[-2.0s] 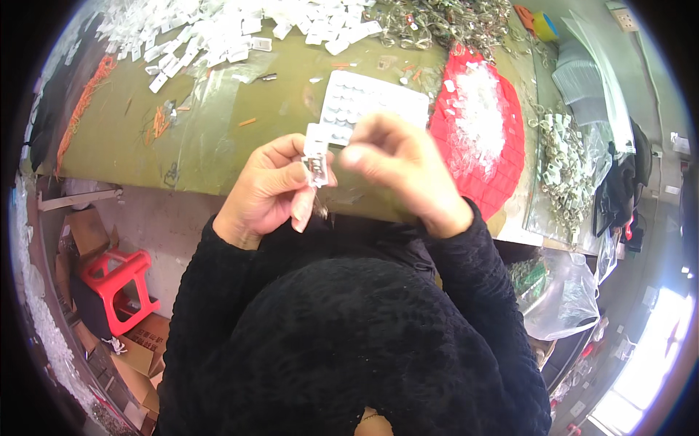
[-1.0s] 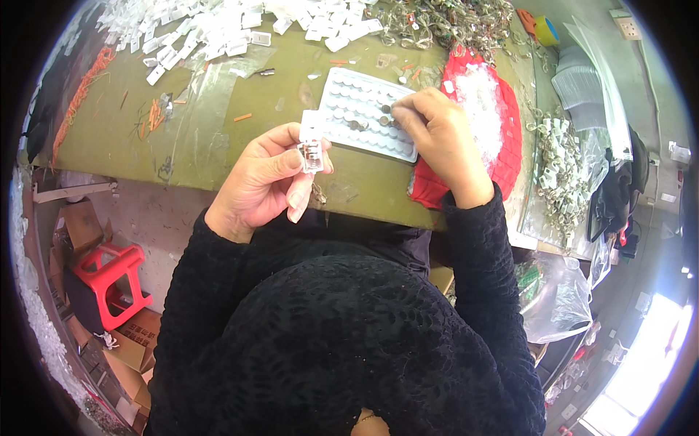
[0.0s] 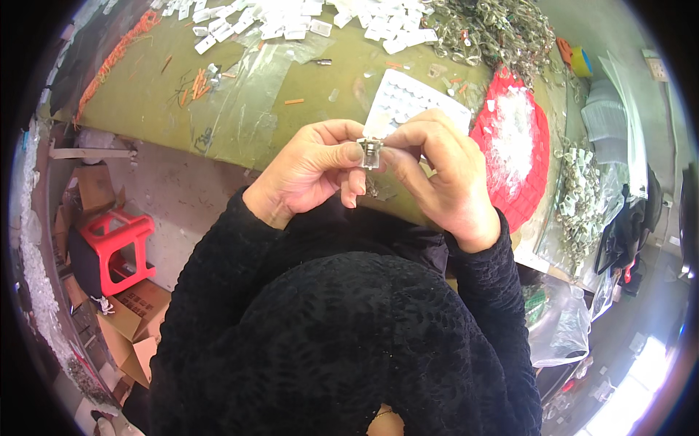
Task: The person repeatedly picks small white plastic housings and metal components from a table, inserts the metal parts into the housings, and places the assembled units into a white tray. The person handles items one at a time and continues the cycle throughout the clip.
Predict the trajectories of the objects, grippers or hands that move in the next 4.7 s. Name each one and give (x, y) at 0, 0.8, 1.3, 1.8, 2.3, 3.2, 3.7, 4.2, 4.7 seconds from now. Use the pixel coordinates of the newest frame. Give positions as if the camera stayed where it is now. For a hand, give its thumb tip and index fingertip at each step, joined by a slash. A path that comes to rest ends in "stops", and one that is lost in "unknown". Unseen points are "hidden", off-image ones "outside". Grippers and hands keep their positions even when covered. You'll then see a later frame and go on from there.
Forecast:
small white hinged plastic housing: (370, 150) (381, 180) (392, 215) (438, 191) (433, 191) (438, 204) (429, 211) (433, 210) (427, 196)
coiled wire light string: (371, 187) (373, 212) (388, 238) (426, 226) (416, 225) (430, 237) (427, 242) (424, 247) (420, 239)
left hand: (359, 143)/(373, 144) (370, 186)/(383, 175) (386, 196)/(390, 194) (427, 202)/(431, 178) (416, 192)/(425, 181) (432, 195)/(439, 194) (430, 211)/(428, 208) (426, 197)/(431, 202) (415, 189)/(430, 191)
right hand: (387, 157)/(395, 146) (385, 188)/(382, 165) (407, 238)/(413, 211) (448, 220)/(455, 202) (435, 236)/(449, 209) (475, 217)/(478, 209) (443, 226)/(448, 224) (455, 209)/(453, 205) (493, 192)/(483, 189)

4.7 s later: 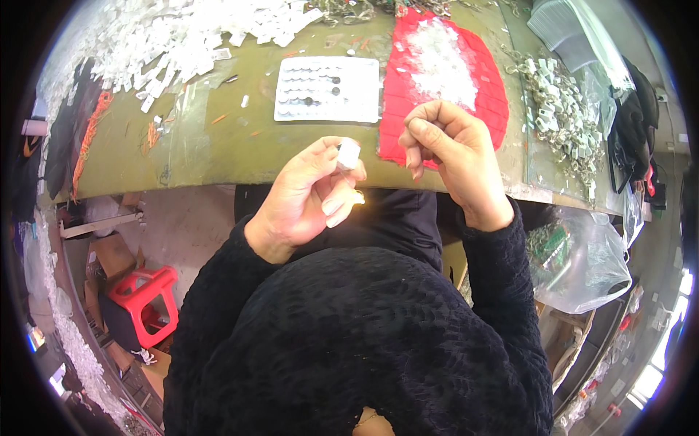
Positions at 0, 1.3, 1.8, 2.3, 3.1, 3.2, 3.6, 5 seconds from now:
small white hinged plastic housing: (348, 154) (384, 192) (369, 169) (369, 170) (367, 177) (368, 172) (371, 170) (363, 51)
coiled wire light string: (357, 198) (381, 226) (372, 206) (369, 207) (367, 215) (367, 209) hidden (352, 89)
left hand: (330, 151)/(352, 148) (377, 186)/(399, 142) (356, 158)/(387, 142) (356, 157)/(371, 160) (359, 165)/(369, 169) (358, 161)/(367, 166) (373, 163)/(373, 161) (361, 52)/(353, 62)
right hand: (415, 122)/(406, 125) (401, 131)/(407, 126) (410, 145)/(399, 133) (392, 172)/(389, 160) (386, 179)/(386, 169) (389, 177)/(392, 168) (383, 185)/(391, 166) (373, 67)/(374, 44)

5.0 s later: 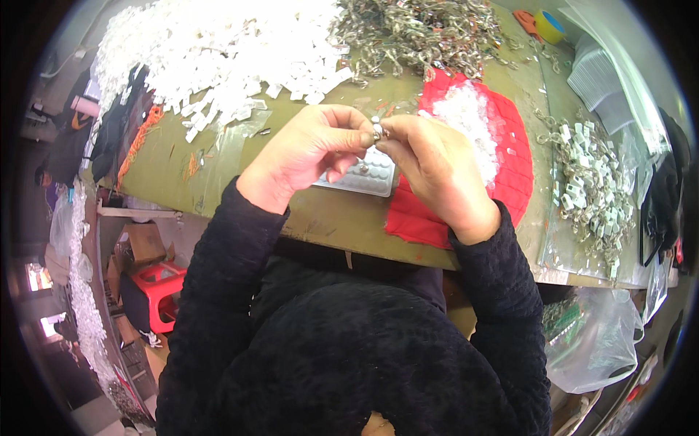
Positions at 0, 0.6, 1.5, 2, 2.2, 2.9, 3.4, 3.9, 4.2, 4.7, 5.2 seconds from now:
coiled wire light string: (364, 167) (373, 159) (392, 147) (420, 172) (411, 175) (364, 168) (365, 160) (370, 163) (371, 164) (348, 205) (322, 231)
small white hinged plastic housing: hidden hidden (317, 93) (375, 124) (372, 130) (348, 152) (338, 143) (342, 152) (343, 153) (296, 158) (300, 185)
left hand: (374, 130)/(369, 138) (362, 159)/(369, 156) (318, 97)/(312, 84) (368, 134)/(377, 118) (374, 139)/(378, 126) (360, 168)/(367, 141) (347, 154)/(357, 137) (355, 163)/(364, 146) (352, 165)/(366, 150) (287, 168)/(319, 152) (287, 195)/(321, 177)
right hand: (385, 146)/(385, 124) (382, 171)/(377, 154) (395, 151)/(396, 148) (401, 128)/(395, 129) (395, 134)/(390, 132) (374, 168)/(363, 158) (375, 167)/(379, 157) (380, 167)/(384, 165) (381, 165)/(383, 165) (394, 143)/(395, 137) (374, 164)/(374, 153)

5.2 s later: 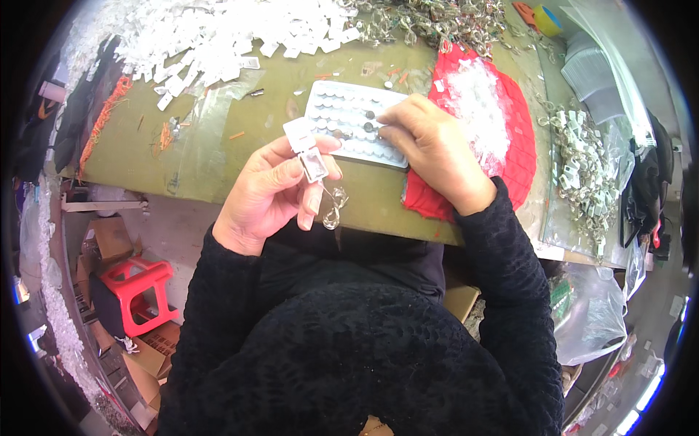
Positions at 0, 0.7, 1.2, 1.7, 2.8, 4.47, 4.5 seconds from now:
coiled wire light string: (334, 207) (329, 194) (328, 193) (330, 190) (328, 200) (325, 188) (325, 189)
small white hinged plastic housing: (307, 152) (313, 140) (311, 142) (314, 140) (324, 149) stops
silver button battery: hidden hidden hidden (391, 138) (323, 149) stops
left hand: (294, 162)/(330, 144) (300, 147)/(335, 136) (297, 148)/(333, 134) (301, 146)/(335, 133) (310, 139)/(328, 138) (304, 143)/(332, 132) (305, 143)/(332, 133)
right hand: (387, 132)/(388, 120) (401, 123)/(401, 114) (393, 86)/(398, 80) (399, 134)/(394, 128) (345, 152)/(331, 141) (364, 138)/(366, 129) (357, 140)/(360, 130)

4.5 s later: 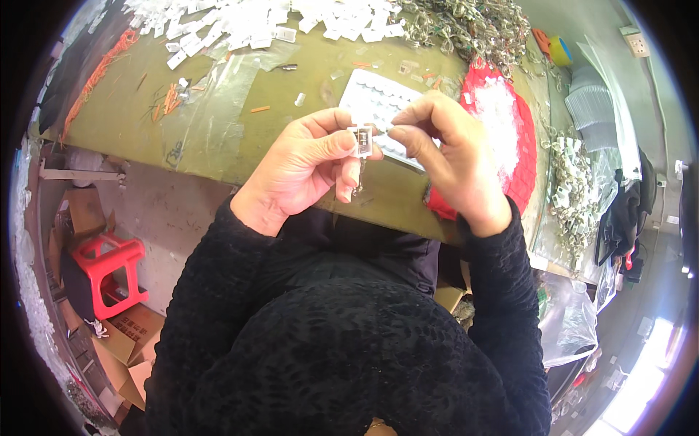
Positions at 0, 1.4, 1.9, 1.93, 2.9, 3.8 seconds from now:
coiled wire light string: (358, 181) (353, 188) (369, 177) (370, 180) (401, 268) (405, 266)
small white hinged plastic housing: (362, 138) (361, 155) (359, 141) (359, 144) (405, 238) (413, 234)
left hand: (349, 130)/(369, 124) (358, 134)/(370, 142) (358, 154)/(368, 130) (356, 154)/(365, 129) (401, 238)/(414, 222) (404, 231)/(419, 221)
right hand: (397, 137)/(403, 128) (380, 173)/(364, 169) (381, 173)/(375, 140) (376, 177)/(376, 145) (494, 196)/(497, 195) (478, 214)/(478, 206)

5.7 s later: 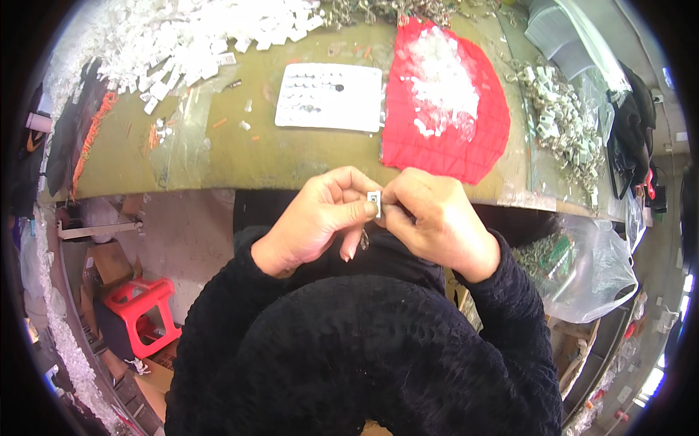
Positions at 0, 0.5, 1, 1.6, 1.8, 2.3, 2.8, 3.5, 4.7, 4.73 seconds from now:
small white hinged plastic housing: (375, 204) (572, 99) hidden hidden hidden hidden hidden hidden hidden hidden
small white hinged plastic housing: hidden hidden (267, 19) (259, 51) (270, 48) (336, 129) (322, 143) (326, 161) (327, 149) (330, 150)
coiled wire light string: hidden hidden hidden outside (326, 24) (389, 147) (384, 154) (372, 174) (368, 214) (368, 214)
left hand: (375, 199)/(378, 195) (336, 44)/(335, 33) (282, 23)/(270, 29) (265, 18)/(274, 22) (297, 45)/(298, 29) (372, 121)/(380, 119) (363, 143)/(361, 130) (355, 167)/(361, 170) (334, 166)/(345, 116) (335, 169)/(347, 122)
right hand: (389, 208)/(399, 201) (552, 108)/(572, 89) (443, 50)/(440, 43) outside (345, 5)/(351, 1) (378, 107)/(371, 95) (388, 155)/(388, 134) (375, 182)/(375, 169) (345, 157)/(341, 162) (345, 158)/(341, 162)

